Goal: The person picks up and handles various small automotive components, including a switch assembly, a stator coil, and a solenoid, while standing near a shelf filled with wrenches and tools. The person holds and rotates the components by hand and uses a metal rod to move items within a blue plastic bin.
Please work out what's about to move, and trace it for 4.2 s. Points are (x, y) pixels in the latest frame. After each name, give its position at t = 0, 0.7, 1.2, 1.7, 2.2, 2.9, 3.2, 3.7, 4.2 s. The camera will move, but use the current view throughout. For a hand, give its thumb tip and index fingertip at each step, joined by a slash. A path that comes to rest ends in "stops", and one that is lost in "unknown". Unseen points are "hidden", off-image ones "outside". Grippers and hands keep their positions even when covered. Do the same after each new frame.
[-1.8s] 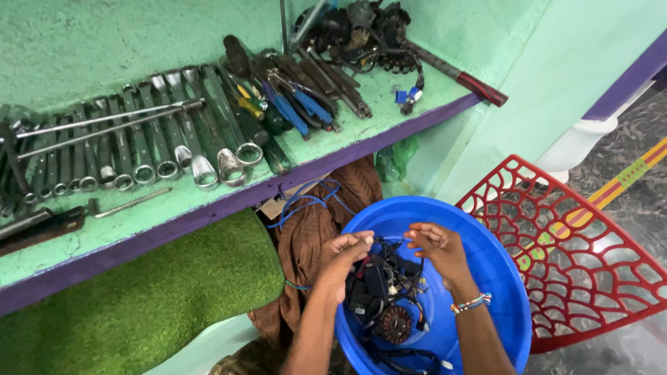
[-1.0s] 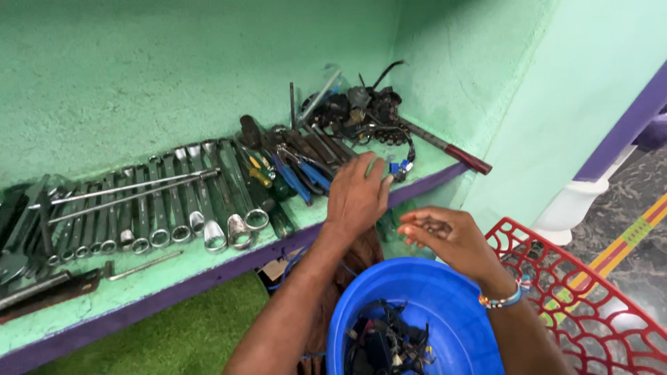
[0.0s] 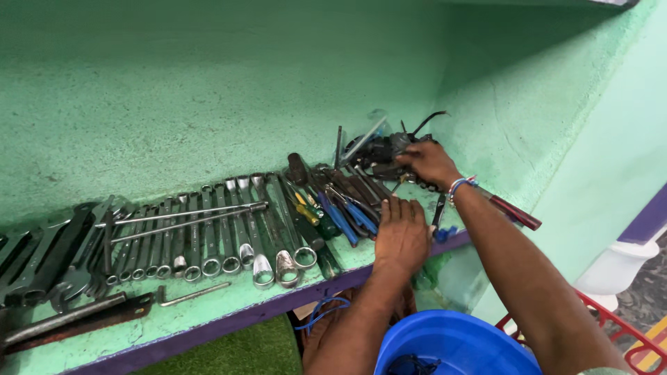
black handlebar switch assembly with red button and cable: (392, 151) (412, 145) (432, 286) (423, 327) (427, 342) (433, 366) (429, 367) (419, 356) (420, 366)
left hand: (432, 228)/(412, 199) (415, 223)/(413, 194) (416, 296)/(416, 264) (446, 356)/(413, 295) (447, 368)/(422, 316) outside/(437, 343) outside/(438, 347) outside/(429, 336) outside/(420, 342)
right hand: (399, 159)/(401, 158) (435, 101)/(435, 102) (472, 217)/(452, 210) outside/(459, 302) (469, 361)/(450, 310) outside/(442, 326) outside/(441, 328) outside/(433, 326) outside/(432, 332)

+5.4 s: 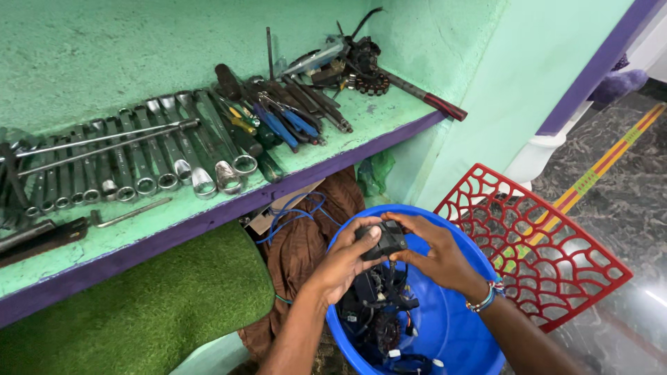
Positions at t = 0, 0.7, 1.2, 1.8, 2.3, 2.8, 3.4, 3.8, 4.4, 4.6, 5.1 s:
black handlebar switch assembly with red button and cable: (381, 239) (392, 230) (383, 225) (373, 233) (410, 275) (389, 242) (422, 245) (409, 254) (390, 267) (384, 264) (380, 262)
left hand: (374, 229)/(382, 223) (383, 240)/(391, 212) (390, 238)/(383, 215) (393, 253)/(368, 218) (415, 305)/(412, 233) (406, 255)/(388, 224) (412, 248)/(399, 241) (394, 254)/(394, 257) (397, 276)/(384, 270) (394, 281)/(382, 273) (399, 291)/(386, 279)
right hand: (393, 260)/(391, 215) (402, 242)/(399, 206) (410, 228)/(392, 211) (447, 283)/(444, 269) (407, 249)/(401, 241) (458, 256)/(415, 261) (409, 261)/(437, 231) (401, 261)/(417, 239) (387, 273)/(400, 250) (387, 282)/(386, 254) (387, 274)/(381, 243)

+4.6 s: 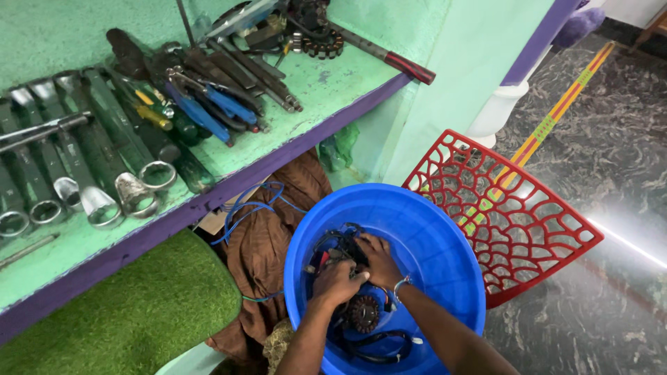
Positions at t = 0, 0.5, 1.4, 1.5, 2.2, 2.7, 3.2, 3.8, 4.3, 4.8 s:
black cylindrical solenoid with white connector: (308, 14) (308, 14) (308, 14) (308, 14) (308, 14) (308, 14) (308, 14) (302, 2) (300, 1) outside
left hand: (367, 275)/(353, 266) (373, 285)/(358, 272) (370, 314)/(353, 299) (370, 314)/(355, 296) (363, 278)/(351, 277) (355, 168)/(337, 149) (321, 89)/(298, 53) (320, 95)/(298, 73) (319, 97)/(298, 77) (307, 95)/(305, 80)
right hand: (360, 270)/(356, 240) (360, 262)/(350, 230) (356, 269)/(362, 240) (357, 257)/(369, 230) (385, 228)/(382, 228) (361, 194)/(353, 187) (329, 76)/(333, 61) (291, 28)/(307, 0) (291, 25)/outside (321, 5)/outside

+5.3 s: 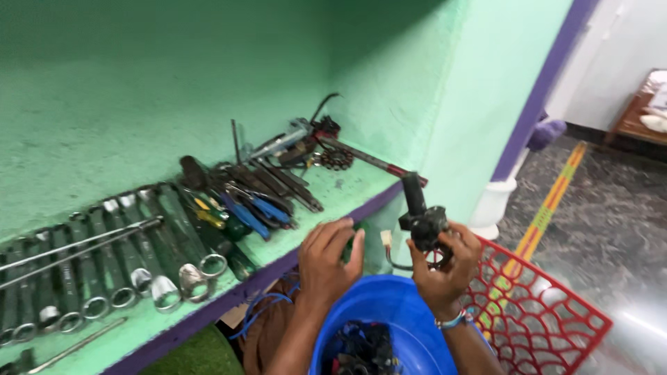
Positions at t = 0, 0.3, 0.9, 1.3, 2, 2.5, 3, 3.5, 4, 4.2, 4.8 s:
black cylindrical solenoid with white connector: (423, 221) (401, 302) (388, 319) (412, 350) (415, 345) (399, 343) (400, 342) (392, 317) (369, 337) (373, 332) (366, 331)
left hand: (359, 237)/(352, 233) (423, 329)/(408, 293) (414, 337)/(396, 301) outside/(398, 295) outside/(410, 321) (430, 373)/(410, 326) outside/(395, 334) (370, 318)/(361, 298) (360, 317)/(361, 324) (369, 334)/(361, 332) (384, 318)/(382, 315)
right hand: (409, 241)/(443, 232) (412, 323)/(425, 322) (431, 349)/(438, 346) (460, 341)/(439, 328) (420, 360)/(412, 332) (412, 354)/(414, 327) (394, 357)/(407, 327) (384, 327)/(397, 301) (368, 348)/(371, 315) (374, 341)/(380, 317) (385, 324)/(379, 311)

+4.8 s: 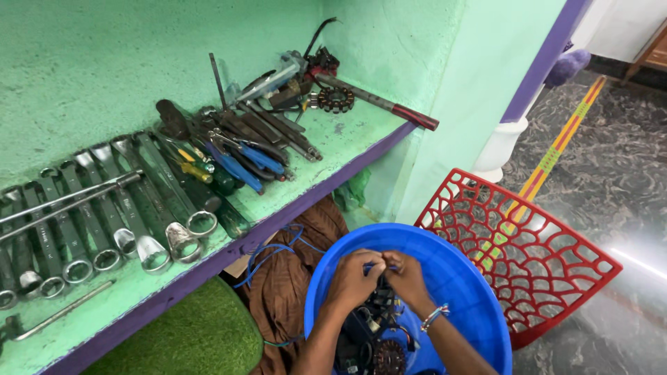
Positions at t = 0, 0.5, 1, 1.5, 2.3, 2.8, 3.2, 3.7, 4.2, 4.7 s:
round copper stator coil with wire: (336, 99) (336, 99) (333, 94) (336, 89) (360, 69) (416, 56) (436, 149) (405, 239) (405, 262) (396, 271)
left hand: (383, 265)/(380, 263) (365, 162)/(349, 174) (349, 140)/(330, 121) (345, 143)/(329, 134) (338, 148)/(334, 138) (371, 169)/(361, 170) (378, 189)/(390, 186) (403, 220)/(408, 210) (401, 241)/(405, 240) (397, 250)/(395, 254)
right hand: (384, 269)/(377, 257) (378, 196)/(360, 178) (336, 115)/(339, 95) (327, 105)/(340, 100) (375, 69)/(366, 80) (447, 55)/(422, 63) (456, 162)/(436, 139) (397, 269)/(413, 238) (441, 239)/(437, 225) (419, 248)/(408, 237)

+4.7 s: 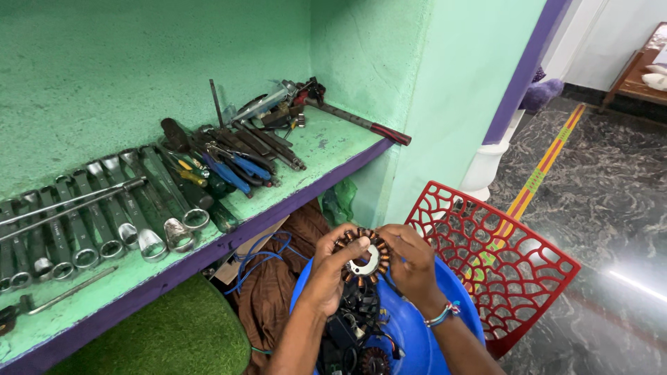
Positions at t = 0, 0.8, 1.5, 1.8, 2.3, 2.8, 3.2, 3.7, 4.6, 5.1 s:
round copper stator coil with wire: (364, 256) (349, 259) (363, 273) (356, 274) (358, 272) (355, 270) (349, 261) (360, 269) stops
left hand: (365, 240)/(365, 245) (325, 239)/(341, 246) (342, 247)/(355, 248) (335, 246)/(348, 251) (360, 256)/(357, 251) (351, 248)/(350, 247) (339, 241)/(340, 243) (349, 254)/(345, 247) (368, 267)/(349, 250) (373, 268)/(354, 255)
right hand: (389, 243)/(378, 231) (350, 281)/(354, 249) (360, 278)/(361, 252) (357, 280)/(356, 259) (374, 275)/(370, 253) (371, 285)/(369, 254) (359, 329)/(356, 319) (379, 286)/(382, 267) (370, 289)/(392, 264) (369, 293)/(386, 264)

